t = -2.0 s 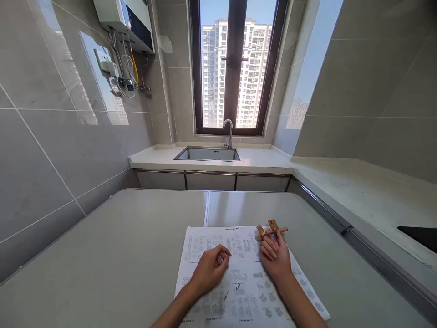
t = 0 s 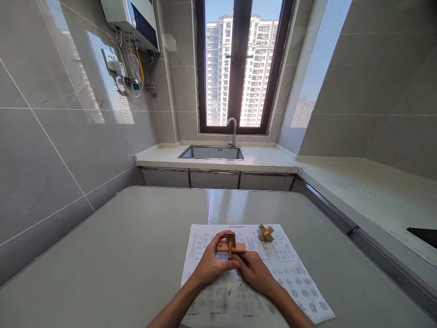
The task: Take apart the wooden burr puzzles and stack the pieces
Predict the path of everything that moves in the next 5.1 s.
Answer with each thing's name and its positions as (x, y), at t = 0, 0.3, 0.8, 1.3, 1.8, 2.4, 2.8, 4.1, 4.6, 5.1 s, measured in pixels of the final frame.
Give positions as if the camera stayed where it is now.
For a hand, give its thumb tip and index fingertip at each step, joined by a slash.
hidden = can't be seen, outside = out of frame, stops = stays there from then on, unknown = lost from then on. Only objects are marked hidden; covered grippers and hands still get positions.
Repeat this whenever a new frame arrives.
flat reddish wooden slotted piece: (224, 247) (224, 249) (222, 245) (211, 238) (210, 243) (201, 243) (194, 243) stops
flat reddish wooden C-notched piece: (231, 241) (231, 242) (228, 237) (240, 227) (237, 228) (235, 228) (228, 235) (231, 241) stops
flat reddish wooden slotted piece: (237, 248) (237, 249) (236, 243) (242, 233) (239, 235) (238, 235) (234, 242) (240, 247) (239, 247) (244, 248)
left hand: (238, 265)/(233, 233) (240, 266)/(234, 236) (237, 257)/(229, 231) (219, 241)/(210, 223) (217, 244)/(210, 228) (204, 242)/(209, 229) (225, 240)/(226, 235) (225, 239)/(225, 245) (225, 238)/(226, 245) (226, 240)/(228, 247)
right hand: (233, 256)/(232, 269) (231, 258)/(232, 266) (234, 248)/(229, 251) (242, 239)/(238, 243) (242, 239)/(236, 243) (240, 241)/(235, 245) (235, 247)/(231, 254) (242, 243)/(239, 240) stops

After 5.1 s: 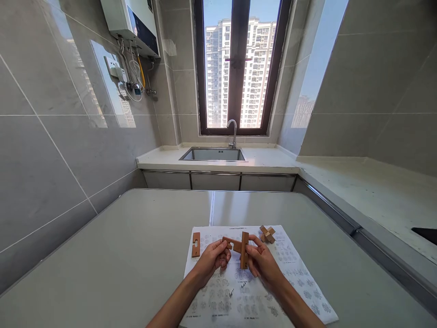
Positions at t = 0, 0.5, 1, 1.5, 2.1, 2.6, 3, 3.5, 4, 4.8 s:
flat reddish wooden C-notched piece: (234, 244) (234, 244) (227, 238) (225, 259) (227, 265) (226, 262) (214, 254) (199, 244) stops
flat reddish wooden slotted piece: (244, 250) (246, 251) (244, 248) (238, 258) (236, 264) (231, 261) (211, 230) (208, 237) stops
left hand: (227, 241)/(229, 249) (227, 240)/(229, 248) (220, 234)/(220, 242) (225, 242)/(222, 253) (226, 249)/(223, 252) (236, 270)/(237, 252) (215, 243)/(220, 236) (235, 265)/(244, 261) stops
right hand: (245, 245)/(241, 242) (246, 244)/(243, 243) (247, 243)/(244, 239) (236, 250)/(236, 244) (236, 256)/(235, 252) (239, 254)/(234, 247) (238, 255)/(233, 250) (239, 257)/(233, 258) stops

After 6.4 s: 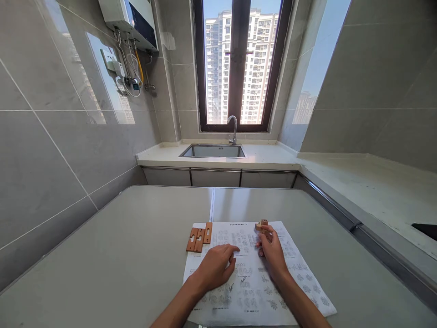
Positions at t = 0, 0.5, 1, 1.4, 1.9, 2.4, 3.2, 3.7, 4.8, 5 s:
light wooden notched block: (250, 237) (234, 243) (233, 249) (233, 252) (232, 249) (233, 254) (235, 255) (234, 252) stops
light wooden notched block: (247, 233) (230, 240) (229, 246) (230, 248) (229, 244) (230, 250) (231, 247) stops
light wooden notched block: (254, 234) (236, 241) (236, 247) (238, 253) (237, 249) (239, 256) (239, 250) (239, 249) (238, 245) (238, 245)
left hand: (234, 260)/(242, 253) (236, 252)/(233, 229) (237, 264)/(238, 238) (239, 267)/(240, 243) (238, 260)/(238, 242) (239, 272)/(243, 247) (242, 265)/(237, 244) (241, 258)/(239, 240) stops

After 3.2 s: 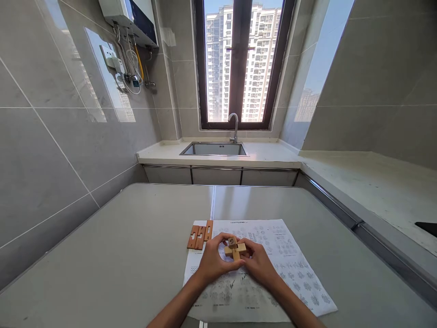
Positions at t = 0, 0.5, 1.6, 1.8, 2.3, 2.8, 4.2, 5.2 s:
light wooden notched block: (236, 252) (234, 249) (235, 248) (235, 248) (234, 246) (229, 243) (240, 257) hidden
light wooden notched block: (232, 244) (232, 242) (231, 241) (231, 241) (230, 238) (229, 236) (227, 242) (231, 232)
light wooden notched block: (240, 248) (239, 246) (239, 243) (239, 243) (236, 240) (236, 237) (233, 239) (234, 234)
left hand: (243, 262)/(237, 242) (241, 255)/(240, 238) (241, 253)/(241, 237) (242, 253)/(241, 238) (240, 249)/(236, 231) (238, 248)/(231, 228) (243, 262)/(235, 253) (233, 240)/(233, 247)
right hand: (236, 255)/(235, 253) (242, 252)/(243, 248) (240, 242)/(237, 242) (241, 242)/(238, 241) (241, 241)/(236, 233) (241, 242)/(236, 239) (240, 241)/(235, 238) (243, 237)/(238, 241)

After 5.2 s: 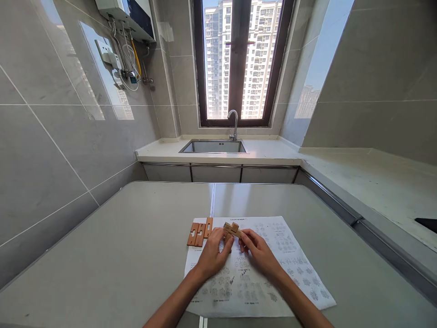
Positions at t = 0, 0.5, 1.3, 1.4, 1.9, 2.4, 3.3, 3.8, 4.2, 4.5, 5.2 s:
light wooden notched block: (230, 230) (233, 235) (235, 239) (234, 240) (222, 229) (219, 233) (222, 242) (223, 244) (219, 246) (217, 243) hidden
light wooden notched block: (234, 231) (237, 232) (243, 241) (243, 241) (227, 253) (236, 235) (234, 236) (233, 239) (225, 235) stops
left hand: (233, 237)/(233, 244) (236, 242)/(236, 247) (235, 242)/(236, 245) (235, 243)/(236, 244) (226, 234)/(222, 244) (221, 239)/(216, 248) (235, 255)/(225, 230) (236, 253)/(229, 232) (228, 245)/(231, 234) (221, 239)/(223, 226) (226, 242)/(228, 233)
right hand: (243, 234)/(237, 238) (243, 235)/(244, 251) (246, 234)/(253, 255) (245, 236)/(254, 257) (235, 244)/(235, 263) (243, 232)/(245, 239) (238, 242)/(240, 242) (236, 245)/(235, 244) (236, 248)/(231, 246) stops

